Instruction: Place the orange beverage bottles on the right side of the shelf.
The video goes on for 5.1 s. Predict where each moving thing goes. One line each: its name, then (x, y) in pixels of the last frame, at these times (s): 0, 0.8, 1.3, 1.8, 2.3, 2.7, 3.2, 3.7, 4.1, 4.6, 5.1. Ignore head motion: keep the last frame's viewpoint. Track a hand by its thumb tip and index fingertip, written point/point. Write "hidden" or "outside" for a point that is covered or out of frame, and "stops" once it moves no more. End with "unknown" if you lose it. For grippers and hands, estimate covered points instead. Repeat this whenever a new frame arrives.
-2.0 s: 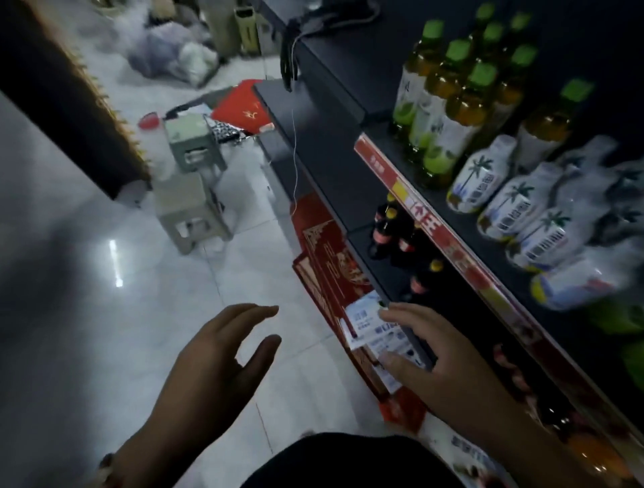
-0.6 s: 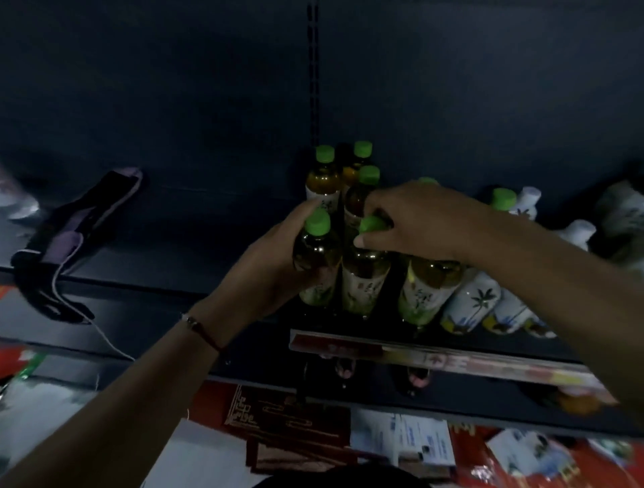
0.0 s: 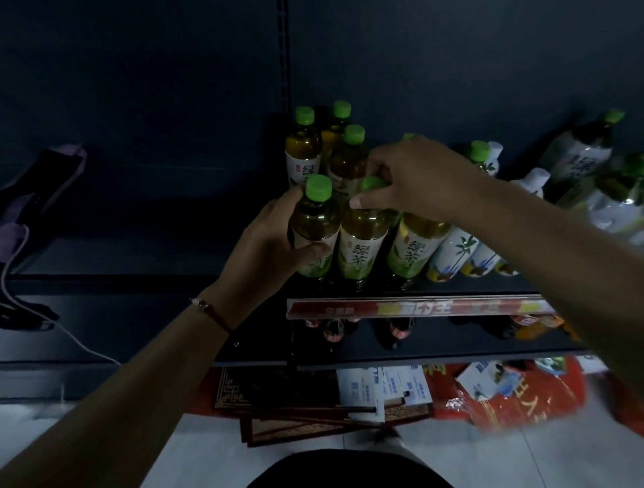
small green tea bottle: (416, 239) (413, 232) (413, 231) (413, 231) (413, 231) (413, 231) (413, 231) (409, 231) stops
small green tea bottle: (347, 166) (347, 166) (347, 173) (312, 176) stops
small green tea bottle: (400, 169) (400, 169) (398, 175) (365, 173) (356, 176) stops
small green tea bottle: (475, 161) (475, 161) (475, 161) (475, 161) (475, 161) (454, 186) (398, 182) stops
small green tea bottle: (337, 129) (337, 129) (337, 129) (337, 129) (337, 129) (337, 129) (337, 129) (337, 129) (337, 129) (338, 140) (352, 145)
left hand: (327, 250)/(313, 186) (381, 228)/(387, 163) (364, 152)/(365, 133) (326, 157)/(342, 142) (337, 159)/(329, 129) (340, 234)/(342, 162) (341, 236)/(332, 162) (368, 241)/(370, 169) (352, 109)/(338, 78) (314, 121)/(316, 115) (295, 115)/(294, 106)
right hand: (351, 203)/(369, 187) (417, 209)/(403, 183) (399, 149)/(404, 139) (370, 165)/(356, 144) (370, 168)/(346, 142) (457, 167)/(454, 154) (399, 169)/(384, 145) (419, 227)/(399, 181) (405, 189)/(391, 156) (334, 126)/(329, 111) (350, 135)/(341, 123)

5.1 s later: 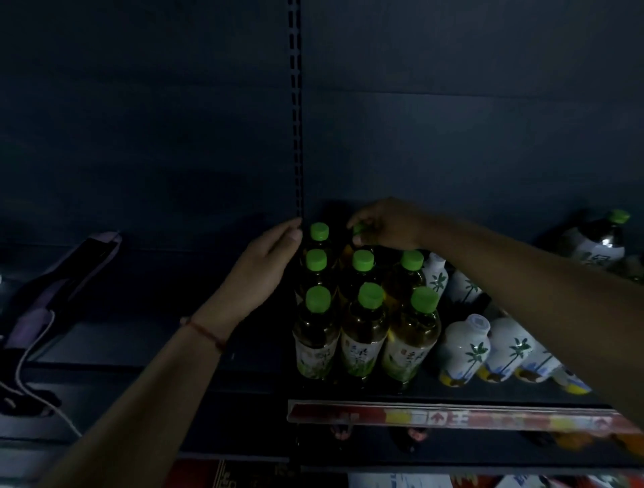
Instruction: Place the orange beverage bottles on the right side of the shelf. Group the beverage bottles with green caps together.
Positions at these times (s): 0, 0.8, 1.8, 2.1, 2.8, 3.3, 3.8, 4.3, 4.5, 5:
white coconut drink bottle: (464, 351) (464, 351) (478, 348) (472, 350) (459, 353) hidden hidden hidden hidden (474, 355)
white coconut drink bottle: (505, 350) (505, 350) (520, 352) (515, 352) (518, 356) (510, 358) stops
white coconut drink bottle: (538, 362) (538, 362) (538, 362) (538, 362) (538, 362) (546, 348) (547, 354) stops
white coconut drink bottle: (581, 370) (581, 370) (581, 370) (581, 370) (581, 370) (581, 370) (589, 361) (589, 357) (591, 362) (591, 362)
white coconut drink bottle: (515, 301) (515, 301) (515, 301) (515, 301) (515, 301) (515, 301) (515, 301) (515, 301) (515, 301) (475, 307)
white coconut drink bottle: (543, 287) (543, 287) (543, 287) (543, 287) (543, 287) (543, 287) (543, 287) (543, 287) (550, 296) (554, 297)
left hand: (302, 230)/(303, 217) (338, 345)/(323, 287) (500, 383)/(507, 331) (489, 357)/(505, 308) (477, 345)/(514, 290) (528, 361)/(525, 310) (521, 364)/(520, 311) (516, 365)/(514, 309) (526, 364)/(522, 305) (470, 359)/(469, 315)
right hand: (355, 238)/(347, 225) (364, 339)/(344, 279) (504, 305)/(493, 288) (524, 338)/(507, 315) (522, 336)/(522, 326) (570, 340)/(543, 307) (596, 329)/(588, 312) (605, 340)/(586, 317) (578, 295)/(557, 276) (477, 300)/(470, 293)

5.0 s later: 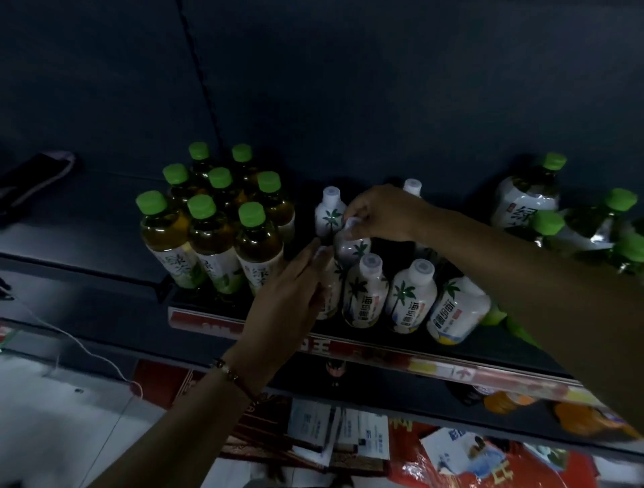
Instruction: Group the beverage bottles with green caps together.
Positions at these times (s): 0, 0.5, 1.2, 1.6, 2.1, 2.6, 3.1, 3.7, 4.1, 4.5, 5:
white coconut drink bottle: (459, 310) (459, 310) (459, 310) (459, 310) (459, 310) (458, 309) (388, 172) (338, 210) stops
white coconut drink bottle: (351, 244) (329, 237) stops
white coconut drink bottle: (330, 213) (330, 213) (328, 207) (381, 179) (409, 254) (413, 250) stops
white coconut drink bottle: (373, 222) (373, 223) (371, 244) stops
white coconut drink bottle: (411, 191) (411, 191) (411, 191) (411, 191) (411, 191) (411, 191) (411, 191) (411, 191) (383, 213) (371, 216) (371, 216)
white coconut drink bottle: (436, 242) (434, 241) (434, 241) (434, 241) (434, 241) (434, 241) (434, 241) (434, 241) (434, 241) (442, 241) (413, 221)
left hand: (321, 290)/(326, 247) (330, 286)/(335, 247) (329, 287)/(328, 252) (336, 288)/(336, 244) (374, 302)/(387, 259) (377, 297)/(386, 254) (346, 292)/(348, 238) (358, 255)/(335, 203) (359, 259)/(335, 210) (381, 268)/(374, 216) (377, 297)/(387, 246)
right hand: (344, 235)/(348, 229) (371, 216)/(368, 197) (314, 208)/(321, 193) (388, 159)/(394, 151) (407, 249)/(404, 237) (453, 290)/(472, 287) (404, 144)/(410, 143) (340, 190)/(348, 170) (380, 204)/(377, 196) (416, 205)/(425, 199) (419, 221)/(415, 206)

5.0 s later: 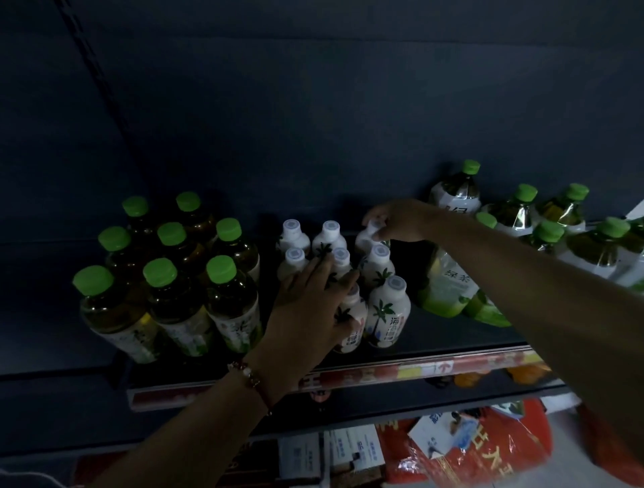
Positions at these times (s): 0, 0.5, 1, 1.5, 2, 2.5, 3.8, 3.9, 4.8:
white coconut drink bottle: (387, 312) (386, 316) (377, 320) (382, 315) (384, 312) hidden (420, 305) stops
large green tea bottle: (453, 274) (453, 274) (453, 274) (453, 274) (453, 274) (453, 274) (518, 314) (521, 312) (544, 287)
large green tea bottle: (518, 270) (518, 270) (518, 270) (518, 270) (518, 270) (570, 301) (475, 288) (467, 287) (420, 299)
large green tea bottle: (592, 257) (592, 257) (592, 257) (592, 257) (592, 257) (592, 257) (526, 271) (520, 268) (471, 294)
left hand: (359, 319)/(356, 268) (353, 325)/(345, 276) (294, 307)/(319, 260) (308, 318)/(331, 273) (337, 342)/(346, 279) (483, 283)/(456, 222) (544, 293)/(533, 219) (543, 296)/(536, 220) (554, 291)/(526, 224)
right hand: (376, 236)/(368, 222) (386, 319)/(372, 277) (351, 312)/(349, 267) (367, 306)/(359, 267) (391, 314)/(382, 264) (534, 257)/(542, 221) (615, 239)/(626, 197) (605, 246)/(614, 204) (599, 204)/(578, 201)

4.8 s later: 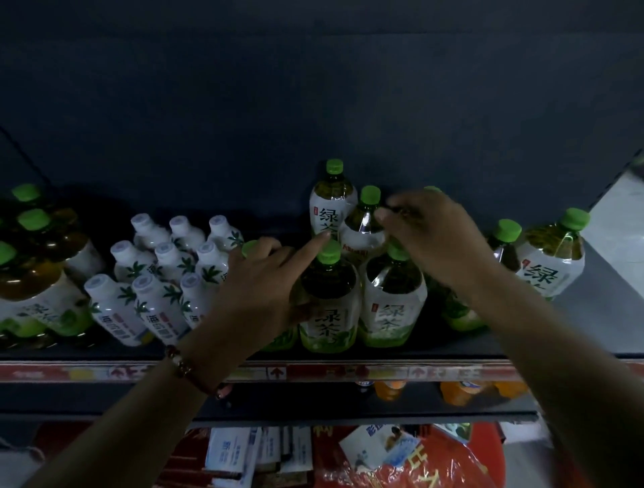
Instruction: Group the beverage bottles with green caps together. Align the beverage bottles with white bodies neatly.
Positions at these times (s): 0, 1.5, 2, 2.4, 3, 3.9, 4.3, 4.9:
large green tea bottle: (483, 277) (483, 277) (483, 277) (483, 277) (483, 277) (483, 277) (483, 277) (450, 234)
large green tea bottle: (332, 201) (332, 212) (332, 241) (330, 239) (327, 232) stops
large green tea bottle: (409, 222) (409, 222) (409, 222) (409, 222) (410, 234) (385, 232) stops
left hand: (330, 301)/(319, 228) (281, 284)/(272, 208) (279, 290)/(278, 228) (285, 283)/(284, 216) (350, 293)/(345, 220) (325, 307)/(340, 233) (374, 298)/(358, 225) (366, 261)/(350, 215)
right hand: (381, 209)/(380, 205) (315, 183)/(331, 163) (327, 221)/(327, 206) (318, 217)/(323, 202) (414, 216)/(416, 199) (391, 293)/(377, 233) (442, 243)/(455, 208) (457, 201)/(456, 193)

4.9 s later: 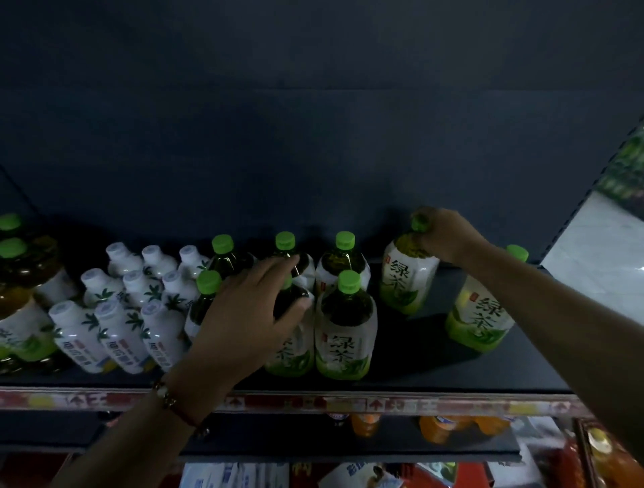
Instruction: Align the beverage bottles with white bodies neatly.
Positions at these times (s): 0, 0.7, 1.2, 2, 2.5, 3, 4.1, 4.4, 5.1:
large green tea bottle: (409, 267) (272, 233) (245, 237) (241, 234) stops
large green tea bottle: (485, 304) (485, 304) (485, 304) (485, 304) (457, 272) (310, 213) (286, 232) stops
left hand: (308, 294)/(298, 250) (245, 263)/(227, 220) (244, 269)/(234, 218) (351, 265)/(338, 227) (348, 259)/(328, 232) (243, 235)/(244, 232) (230, 335)/(222, 262) (232, 332)/(222, 254) (240, 339)/(223, 282)
right hand: (411, 236)/(411, 228) (271, 229)/(267, 214) (241, 229)/(236, 211) (448, 256)/(466, 227) (463, 238)/(474, 238) (299, 189)/(314, 187) (274, 332)/(262, 265) (270, 319)/(276, 253) (351, 303)/(354, 275)

